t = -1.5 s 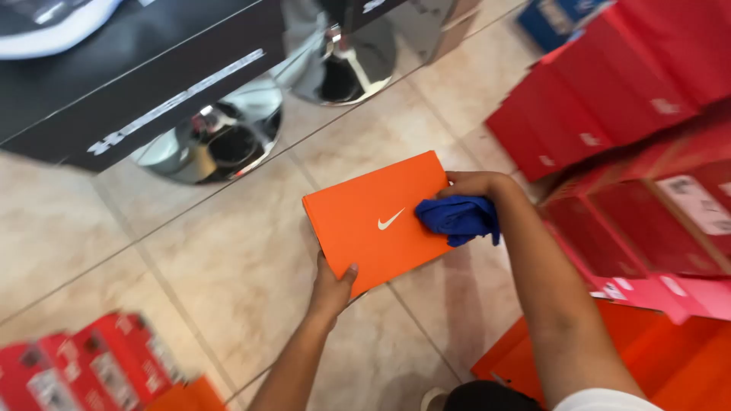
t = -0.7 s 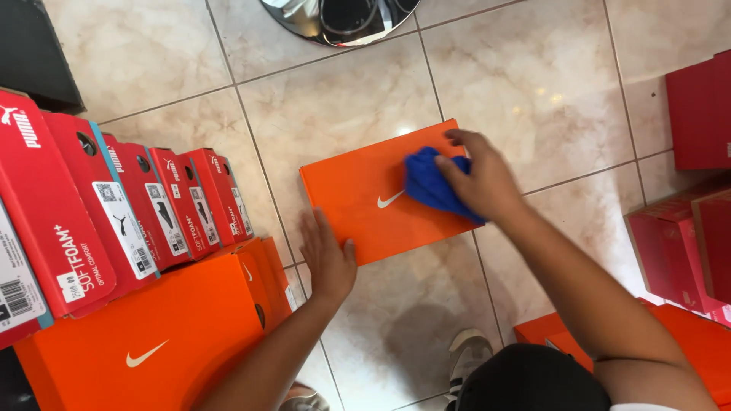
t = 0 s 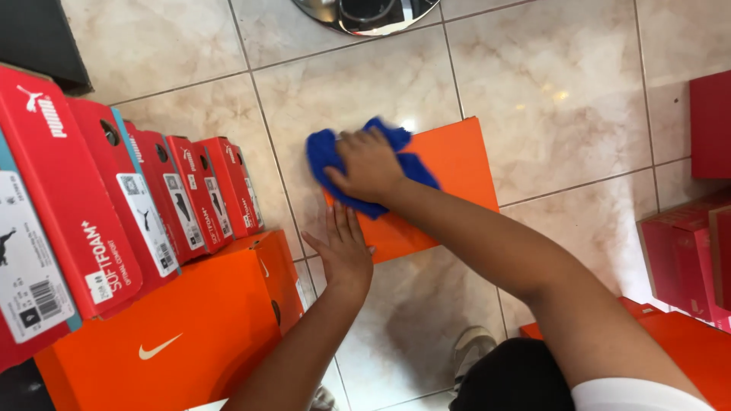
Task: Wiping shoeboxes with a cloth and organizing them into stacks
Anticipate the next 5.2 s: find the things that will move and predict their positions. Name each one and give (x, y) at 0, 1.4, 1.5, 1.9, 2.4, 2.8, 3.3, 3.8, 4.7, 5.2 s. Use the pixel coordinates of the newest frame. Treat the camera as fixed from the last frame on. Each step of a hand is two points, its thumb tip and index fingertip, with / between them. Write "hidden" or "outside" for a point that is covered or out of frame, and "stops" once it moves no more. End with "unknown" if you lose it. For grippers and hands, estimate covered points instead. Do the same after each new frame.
blue cloth: (360, 166) (500, 211) (490, 224) (382, 258) (430, 164) (301, 200) (320, 219) (389, 172) (449, 165) (483, 187)
left hand: (372, 246)/(351, 213) (372, 242)/(370, 206) (372, 240)/(370, 204) (373, 237)/(370, 201) (443, 252)/(402, 166) (324, 221)/(312, 209) (335, 251)/(335, 237) (358, 202)/(356, 182) (334, 204)/(309, 182) (338, 197)/(312, 174)
right hand: (326, 172)/(339, 146) (513, 200)/(502, 198) (478, 218)/(468, 218) (363, 268)/(356, 271) (434, 184)/(424, 191) (435, 159)/(442, 116) (432, 160)/(440, 117) (397, 237)/(388, 183) (441, 193)/(448, 164) (481, 168)/(491, 151)

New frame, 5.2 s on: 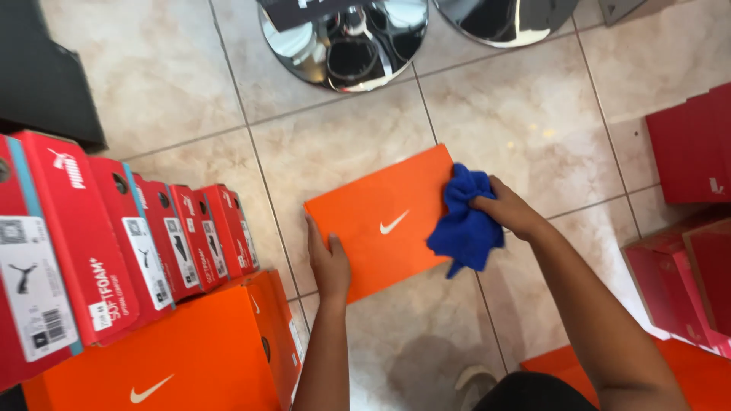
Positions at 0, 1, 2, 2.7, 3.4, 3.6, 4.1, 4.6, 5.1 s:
blue cloth: (466, 219) (345, 134) (366, 190) (506, 284) (511, 236) (497, 244) (560, 272) (482, 381) (367, 410)
orange Nike shoebox: (386, 221) (335, 183) (363, 179) (403, 205) (398, 222) (391, 228) (396, 264) outside outside
left hand: (331, 235)/(306, 214) (264, 136)/(259, 128) (274, 151)/(270, 136) (312, 237)/(307, 210) (350, 239)/(313, 241) (346, 238)/(326, 240) (309, 286)/(307, 272) outside/(206, 403) outside
right hand: (462, 202)/(471, 185) (332, 169)/(321, 139) (383, 205)/(362, 197) (456, 263)/(447, 266) (480, 201)/(478, 193) (462, 220)/(455, 213) (509, 251)/(509, 248) outside/(416, 385) (312, 408)/(330, 402)

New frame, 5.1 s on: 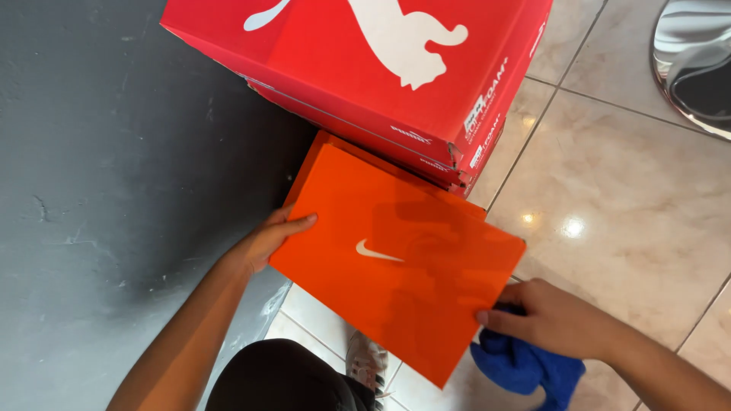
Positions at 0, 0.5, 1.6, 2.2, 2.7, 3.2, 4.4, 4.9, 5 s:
blue cloth: (525, 365) (456, 319) (444, 371) outside outside outside outside outside outside
orange Nike shoebox: (388, 257) (364, 205) (607, 215) stops
left hand: (311, 221)/(318, 213) (318, 207)/(318, 173) (442, 245)/(449, 226) outside outside outside outside outside outside
right hand: (487, 317)/(489, 328) (421, 261)/(431, 272) (460, 344)/(457, 339) outside unknown

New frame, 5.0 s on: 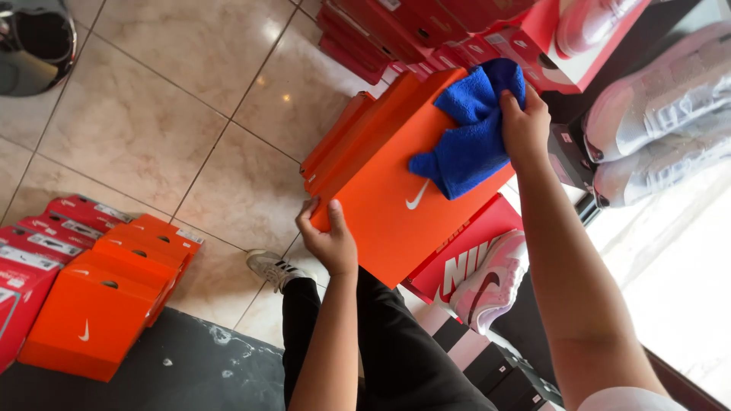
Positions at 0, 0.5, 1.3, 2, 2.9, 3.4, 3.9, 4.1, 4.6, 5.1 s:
blue cloth: (471, 131) (493, 168) (400, 256) (394, 243) (465, 151) (442, 206) (471, 324) (471, 310) (545, 257) (464, 200)
orange Nike shoebox: (411, 183) (415, 177) (431, 178) (431, 183) (424, 184) (442, 192) (478, 230) (462, 230) (420, 218) (370, 236)
left hand: (338, 198)/(319, 201) (343, 194)/(325, 196) (352, 200)/(332, 201) (348, 290)/(340, 251) (348, 286)/(336, 253) (379, 293)/(367, 267) (406, 324)/(415, 274) (393, 319)/(400, 269) (377, 289)/(352, 263) (323, 292)/(307, 270)
right hand: (502, 91)/(503, 91) (522, 185)/(546, 184) (423, 274)/(440, 261) (379, 253)/(395, 226) (433, 171)/(459, 146) (420, 236)/(427, 216) (477, 321)/(465, 254) (463, 307)/(449, 296) (533, 220)/(526, 210) (444, 173)/(443, 165)

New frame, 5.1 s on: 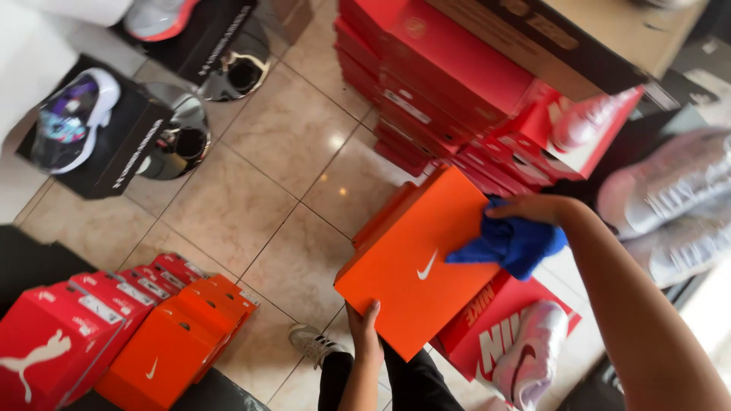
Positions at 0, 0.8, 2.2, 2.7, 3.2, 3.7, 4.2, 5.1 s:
blue cloth: (514, 240) (252, 351) (325, 325) (384, 249) (437, 212) (425, 200) (409, 196) (462, 230)
orange Nike shoebox: (423, 263) outside (136, 339) stops
left hand: (376, 305)/(366, 287) outside (208, 343)/(187, 340) (354, 272)/(341, 263) (370, 264)/(340, 258) (365, 256)/(337, 255) (363, 260)/(334, 259) (356, 253)/(332, 254)
right hand: (493, 212)/(496, 209) (212, 353)/(225, 321) (356, 323)/(349, 309) (361, 273)/(367, 246) (417, 213)/(428, 195) (391, 193)/(408, 179) (385, 205)/(377, 190) (453, 229)/(482, 218)

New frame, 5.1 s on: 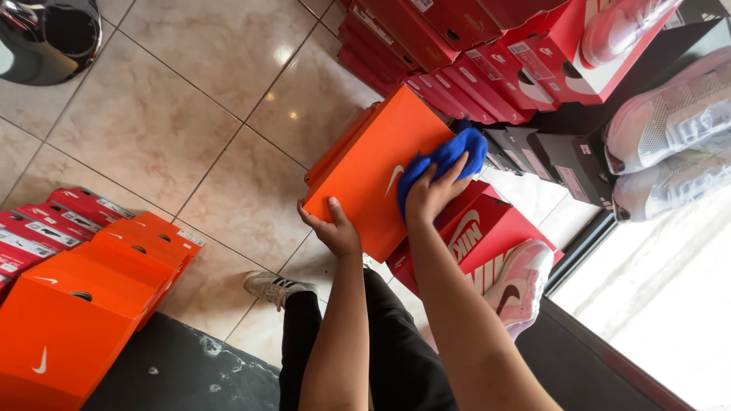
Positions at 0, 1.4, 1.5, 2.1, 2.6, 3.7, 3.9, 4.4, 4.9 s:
blue cloth: (443, 166) (441, 154) (434, 139) (354, 201) (349, 213) (384, 235) (434, 194) (536, 219) (523, 218)
orange Nike shoebox: (386, 177) (382, 183) (383, 180) (390, 155) (390, 155) (444, 175) (469, 183) (498, 184) (498, 184)
left hand: (332, 196)/(300, 200) (331, 198)/(296, 197) (334, 196)/(297, 193) (309, 211)/(294, 196) (333, 207)/(325, 199) (388, 268)/(382, 239) (450, 227)/(438, 204) (550, 263)/(556, 239) (542, 253)/(545, 234)
right hand: (432, 165)/(466, 152) (426, 116)/(429, 120) (425, 109)/(422, 111) (375, 188)/(369, 182) (372, 171)/(415, 124) (514, 165)/(588, 137) (539, 201)/(610, 170) (558, 224)/(612, 201) (545, 231)/(599, 205)

